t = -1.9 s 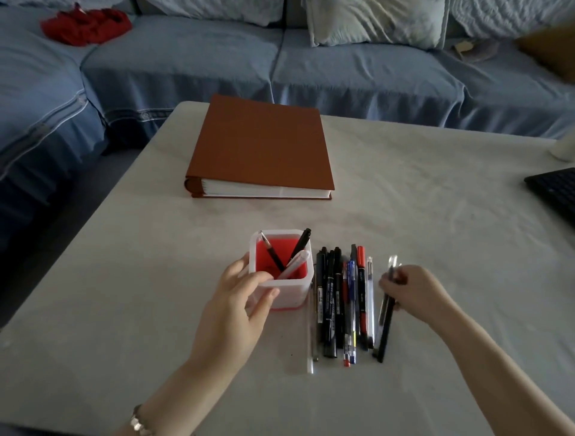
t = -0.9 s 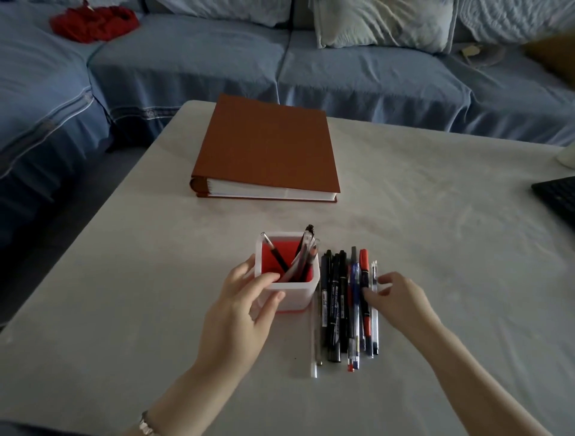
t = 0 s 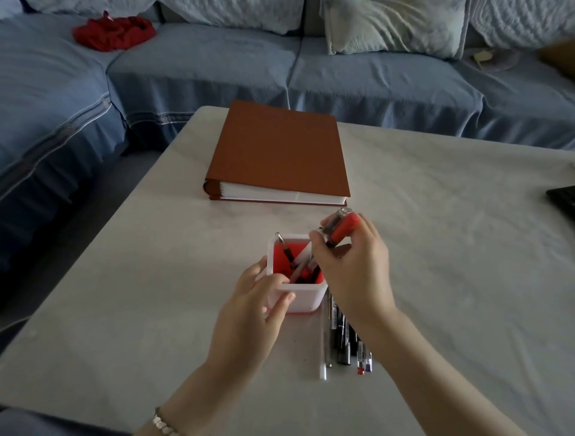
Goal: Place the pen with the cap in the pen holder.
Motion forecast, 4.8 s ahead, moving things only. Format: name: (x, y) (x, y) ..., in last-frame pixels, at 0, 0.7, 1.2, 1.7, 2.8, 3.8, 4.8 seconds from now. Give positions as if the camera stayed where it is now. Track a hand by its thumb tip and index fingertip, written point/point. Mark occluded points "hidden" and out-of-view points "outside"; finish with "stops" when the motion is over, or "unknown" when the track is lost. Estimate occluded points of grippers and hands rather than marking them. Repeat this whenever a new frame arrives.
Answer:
white and red pen holder: (296, 275) (296, 275) (296, 275) (296, 275) (296, 275) (357, 256) (412, 286)
red marker and clear pen: (331, 241) (320, 270) (320, 270) (320, 270) (320, 270) (368, 251) (439, 275)
pair of white-capped pens: (383, 314) (383, 314) (396, 310) (332, 245) (303, 248) (365, 221) (436, 257)
blue pen and grey pen: (367, 360) (367, 360) (367, 360) (367, 360) (393, 314) (408, 230) (476, 271)
black marker and white pen: (326, 331) (326, 331) (326, 331) (326, 331) (326, 331) (326, 331) (325, 298)
left hand: (291, 298)/(290, 288) (293, 297)/(290, 279) (291, 295)/(291, 280) (293, 304)/(292, 288) (291, 294)/(290, 279) (346, 266)/(356, 259) (325, 273)/(318, 284)
right hand: (310, 231)/(319, 235) (367, 296)/(382, 284) (386, 299)/(393, 312) (312, 243)/(316, 254) (379, 288)/(394, 303) (390, 243)/(407, 184) (397, 302)/(433, 263)

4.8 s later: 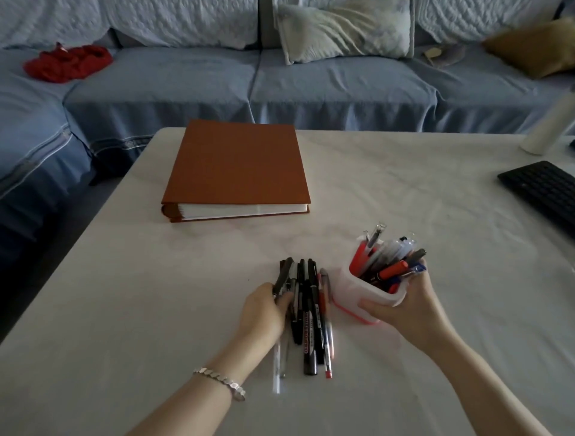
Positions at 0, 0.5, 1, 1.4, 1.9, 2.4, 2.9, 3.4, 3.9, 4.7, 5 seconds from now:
white and red pen holder: (369, 286) (370, 287) (374, 287) (379, 291) (371, 289) (371, 288) (371, 290) (372, 289) (383, 295) (371, 288) (371, 289)
red marker and clear pen: (389, 272) (389, 272) (392, 285) stops
pair of white-capped pens: (390, 253) (388, 253) (396, 256) (396, 257) (396, 255) (395, 254) (396, 255) (397, 255) (402, 250) (397, 256) (397, 254)
black marker and white pen: (280, 310) (302, 192) (359, 243) (361, 253) (363, 263) (363, 263) (364, 264) hidden hidden hidden hidden
black marker and clear grey pen: (291, 310) (291, 310) (291, 310) (291, 310) (291, 310) (293, 313) (311, 227) (362, 247) (364, 256) (366, 264) (365, 265)
pair of black markers: (305, 316) (305, 316) (305, 316) (305, 316) (305, 316) (305, 316) (305, 316) (305, 316) (305, 316) (305, 317) (287, 279)
left hand: (287, 283)/(282, 295) (324, 171)/(326, 167) (364, 238)/(372, 189) (373, 268)/(386, 234) (292, 296)/(263, 262) (289, 308)/(281, 305) (306, 217)/(310, 202) (366, 235)/(357, 198) (404, 251)/(396, 213) (311, 308)/(294, 297) (279, 284)/(278, 283)
right hand: (356, 304)/(384, 261) (361, 308)/(383, 266) (357, 305)/(381, 259) (356, 303)/(377, 252) (357, 305)/(386, 265) (359, 305)/(388, 263) (361, 307)/(384, 263) (357, 305)/(385, 253) (357, 302)/(379, 263) (361, 305)/(385, 256) (359, 305)/(387, 258)

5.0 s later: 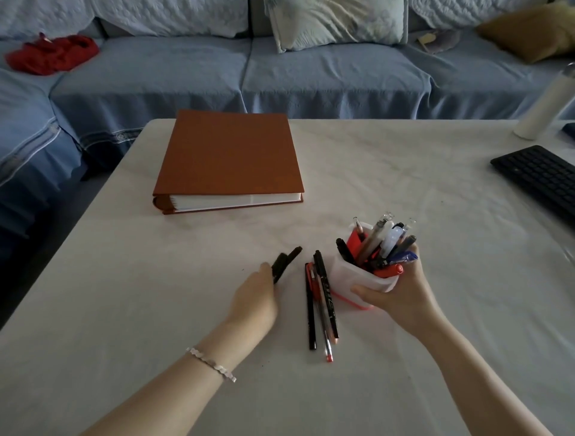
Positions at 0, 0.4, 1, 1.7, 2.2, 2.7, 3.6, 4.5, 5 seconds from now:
black marker and clear grey pen: (355, 248) (355, 249) (364, 243) (374, 237) (372, 237) (371, 237) hidden hidden hidden
pair of black markers: (281, 267) (308, 195) (358, 221) (361, 239) (358, 238) (357, 240) (376, 242) (366, 238) (364, 238)
red pen and thin black pen: (315, 311) (315, 311) (315, 311) (315, 311) (322, 319) (315, 324) (360, 223) (355, 241) (355, 241)
black marker and orange pen: (327, 297) (327, 297) (327, 297) (327, 297) (327, 297) (327, 297) (327, 297) (327, 297) (322, 277)
left hand: (273, 273)/(272, 272) (326, 189)/(324, 190) (369, 224)/(363, 199) (336, 233)/(323, 201) (318, 284)/(305, 279) (314, 282)/(315, 293) (353, 232)/(361, 224) (319, 242)/(309, 223) (305, 283)/(299, 282)

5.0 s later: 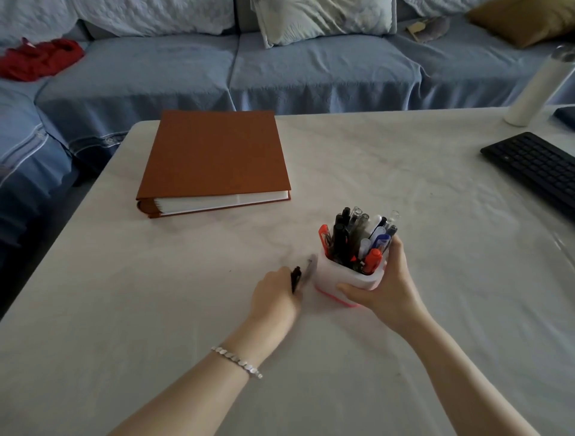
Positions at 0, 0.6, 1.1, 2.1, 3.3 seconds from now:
white and red pen holder: (349, 272) (349, 272) (349, 272) (358, 274) (279, 214)
red marker and clear pen: (371, 261) (372, 260) (371, 260) (378, 260) (299, 189)
pair of white-capped pens: (369, 237) (370, 235) (370, 236) (372, 232) (288, 176)
blue pen and grey pen: (382, 239) (383, 239) (383, 240) (382, 238) (296, 173)
pair of black markers: (341, 236) (342, 235) (342, 234) (359, 236) (270, 181)
red pen and thin black pen: (327, 240) (326, 240) (328, 243) (352, 252) (267, 187)
black marker and orange pen: (301, 277) (261, 168) (285, 192) hidden (242, 178)
left hand: (292, 282)/(286, 280) (288, 172)/(286, 144) (308, 192)/(300, 177) (343, 240)/(354, 220) (268, 210)/(263, 190)
right hand: (344, 284)/(361, 237) (340, 289)/(364, 232) (336, 290)/(366, 229) (334, 289)/(367, 226) (279, 229)/(295, 184)

